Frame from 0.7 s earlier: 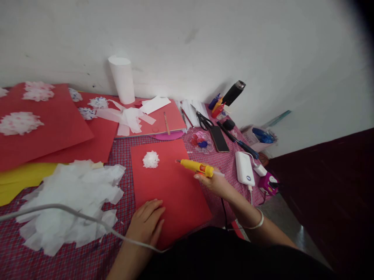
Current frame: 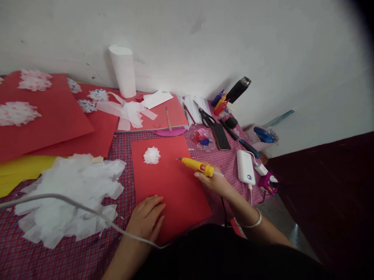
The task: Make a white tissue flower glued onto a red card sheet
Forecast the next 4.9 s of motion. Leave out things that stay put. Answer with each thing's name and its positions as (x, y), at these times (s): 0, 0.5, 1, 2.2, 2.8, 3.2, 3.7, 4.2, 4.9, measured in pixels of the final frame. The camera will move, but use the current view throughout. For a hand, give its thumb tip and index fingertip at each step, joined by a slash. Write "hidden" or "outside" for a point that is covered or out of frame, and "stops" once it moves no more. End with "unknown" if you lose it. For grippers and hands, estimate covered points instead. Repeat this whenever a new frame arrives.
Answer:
right hand: (195, 173)/(196, 171) (195, 172)/(194, 170) (196, 175)/(196, 175) (190, 172)/(191, 172) (191, 172)/(193, 172) (190, 169)/(189, 167) (190, 171)/(189, 170) (195, 172)/(195, 172) (194, 171)/(194, 169)

